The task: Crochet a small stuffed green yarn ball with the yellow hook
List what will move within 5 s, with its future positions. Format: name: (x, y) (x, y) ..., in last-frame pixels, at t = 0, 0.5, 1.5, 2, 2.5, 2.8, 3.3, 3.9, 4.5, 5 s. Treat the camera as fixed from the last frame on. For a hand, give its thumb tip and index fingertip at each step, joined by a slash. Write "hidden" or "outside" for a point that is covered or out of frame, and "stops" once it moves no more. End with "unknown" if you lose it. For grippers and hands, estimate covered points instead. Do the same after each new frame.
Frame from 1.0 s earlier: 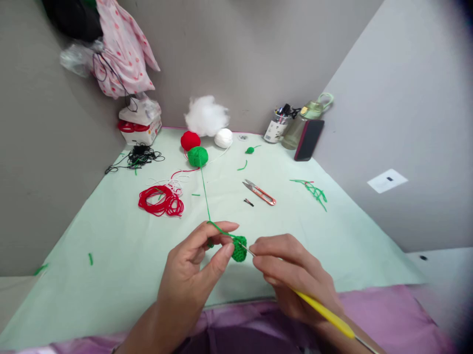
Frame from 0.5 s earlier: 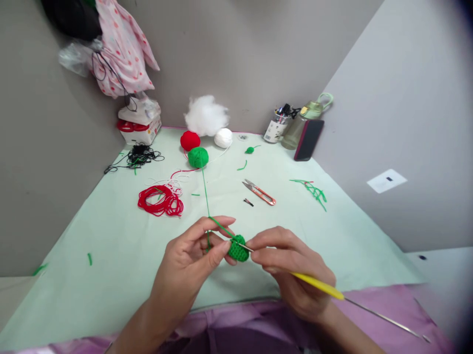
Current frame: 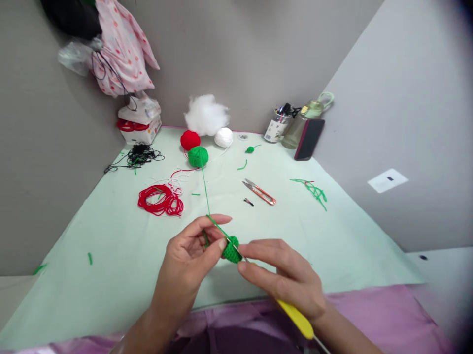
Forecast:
yellow crochet hook: (285, 306) (285, 290) (281, 240) (282, 218) (280, 217) (289, 232) (299, 242) (297, 230) (283, 216) (268, 301)
small green crochet piece: (232, 250) (235, 245) (230, 241) (229, 250) (231, 244) (226, 242) (225, 245) (224, 239) (233, 247) (226, 236)
left hand: (226, 236)/(227, 221) (226, 233)/(226, 215) (239, 239)/(235, 212) (236, 246)/(240, 214) (235, 241)/(233, 212) (230, 239)/(230, 215) (229, 233)/(230, 207) (225, 228)/(233, 212) (235, 243)/(234, 215) (231, 239)/(236, 226)
right hand: (257, 280)/(235, 271) (254, 261)/(237, 257) (250, 239)/(238, 238) (266, 226)/(253, 234) (263, 220)/(250, 228) (261, 232)/(246, 236) (264, 238)/(248, 236) (265, 231)/(252, 230) (263, 222)/(249, 231) (239, 256)/(223, 263)

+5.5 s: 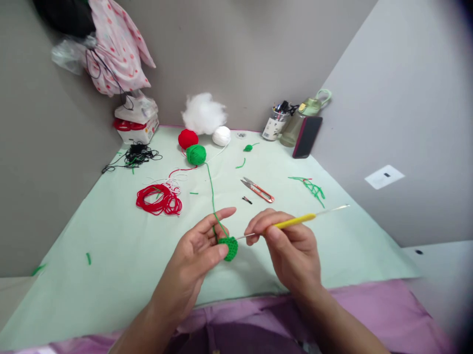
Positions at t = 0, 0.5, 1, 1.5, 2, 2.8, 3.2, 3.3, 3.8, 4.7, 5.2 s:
yellow crochet hook: (290, 222) (282, 215) (279, 220) (285, 236) (252, 283) (272, 271) (275, 226) (273, 216) (285, 234) (255, 280) (277, 217)
left hand: (232, 237)/(231, 208) (229, 253)/(243, 216) (234, 241)/(233, 214) (230, 246)/(233, 221) (234, 241)/(225, 206) (234, 236)/(240, 214) (237, 240)/(237, 213) (236, 241)/(232, 209) (233, 242)/(230, 214) (234, 236)/(234, 211) (239, 243)/(236, 215)
right hand: (266, 228)/(253, 234) (265, 222)/(254, 232) (257, 226)/(245, 229) (258, 237)/(241, 240) (239, 250)/(221, 253) (244, 247)/(231, 242) (250, 228)/(239, 230) (254, 222)/(242, 228) (260, 231)/(244, 238) (238, 252)/(225, 248) (255, 224)/(244, 229)

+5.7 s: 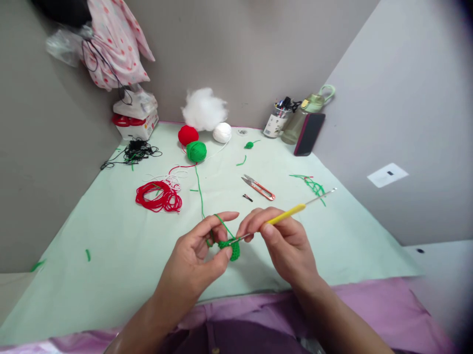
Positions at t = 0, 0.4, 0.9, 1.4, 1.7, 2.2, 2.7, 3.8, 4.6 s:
yellow crochet hook: (282, 216) (286, 265) (285, 276) (286, 224) (278, 213) (277, 213) (285, 218) (282, 215) (283, 222)
left hand: (231, 246)/(235, 217) (229, 242)/(234, 215) (233, 237)/(235, 209) (233, 237)/(233, 204) (234, 240)/(240, 214) (235, 239)/(231, 210) (233, 241)/(232, 213) (230, 240)/(230, 212) (228, 236)/(225, 207)
right hand: (262, 227)/(248, 235) (250, 254)/(235, 253) (247, 254)/(234, 249) (259, 229)/(246, 234) (261, 221)/(249, 230) (261, 217)/(249, 227) (264, 224)/(251, 231) (261, 221)/(249, 227) (255, 223)/(242, 228)

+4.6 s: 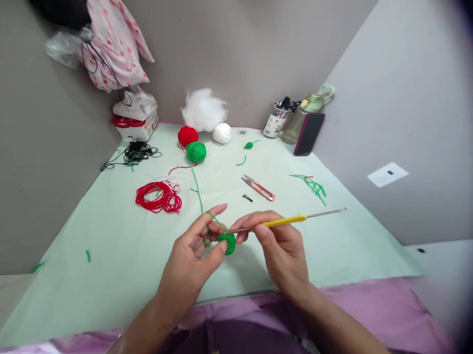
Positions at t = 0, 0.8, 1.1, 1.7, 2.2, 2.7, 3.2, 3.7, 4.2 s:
yellow crochet hook: (282, 222) (279, 214) (266, 291) (276, 235) (272, 229) (273, 212) (281, 237) (252, 282) (285, 226)
left hand: (228, 237)/(224, 207) (228, 235)/(221, 204) (230, 235)/(217, 203) (234, 234)/(225, 203) (231, 233)/(232, 212) (230, 242)/(231, 217) (224, 239)/(233, 218) (231, 233)/(225, 202) (223, 233)/(224, 208)
right hand: (254, 224)/(241, 228) (259, 219)/(246, 227) (236, 255)/(218, 254) (244, 235)/(231, 236) (247, 229)/(235, 231) (256, 216)/(245, 226) (249, 240)/(236, 244) (238, 246)/(221, 248) (260, 227)/(249, 231)

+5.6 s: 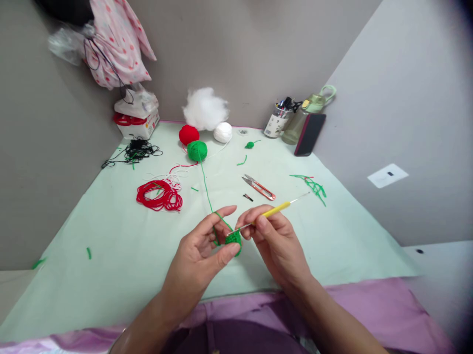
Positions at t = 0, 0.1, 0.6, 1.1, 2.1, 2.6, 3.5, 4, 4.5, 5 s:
yellow crochet hook: (273, 211) (272, 209) (274, 211) (285, 213) (273, 212) (271, 213) (270, 208) (269, 209) (271, 207) (266, 207)
left hand: (239, 238)/(234, 209) (239, 239)/(232, 208) (236, 235)/(232, 210) (231, 232)/(230, 210) (234, 241)/(234, 209) (240, 239)/(214, 193) (232, 238)/(217, 196) (230, 240)/(227, 207) (236, 240)/(224, 200) (233, 236)/(228, 204)
right hand: (256, 215)/(247, 224) (257, 214)/(248, 223) (258, 215)/(246, 223) (265, 215)/(253, 219) (260, 219)/(249, 231) (257, 215)/(248, 225) (259, 210)/(252, 223) (259, 209)/(252, 223) stops

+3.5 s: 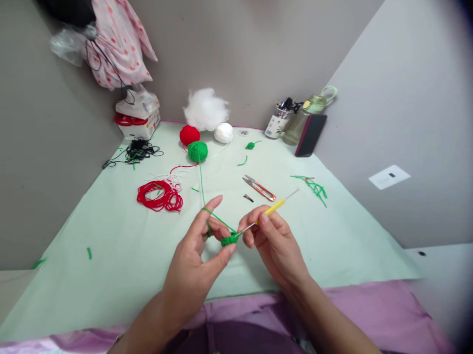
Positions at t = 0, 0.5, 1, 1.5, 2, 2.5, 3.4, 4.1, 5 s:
yellow crochet hook: (271, 209) (270, 210) (272, 208) (267, 208) (277, 213) (277, 214) (282, 229) (278, 228) (259, 289)
small green crochet piece: (231, 239) (231, 240) (239, 240) (237, 240) (234, 243) (232, 244) (234, 248) (237, 246) (228, 240)
left hand: (232, 239)/(218, 197) (231, 241)/(227, 208) (236, 241)/(224, 200) (233, 237)/(228, 205) (232, 233)/(221, 199) (231, 233)/(225, 201) (233, 235)/(229, 204) (237, 236)/(234, 208) (232, 237)/(221, 203)
right hand: (260, 211)/(252, 224) (259, 210)/(253, 224) (260, 208)/(252, 218) (257, 208)/(250, 218) (262, 214)/(251, 224) (261, 215)/(250, 224) (258, 231)/(244, 235) (250, 227)/(238, 230) (239, 251)/(223, 251)

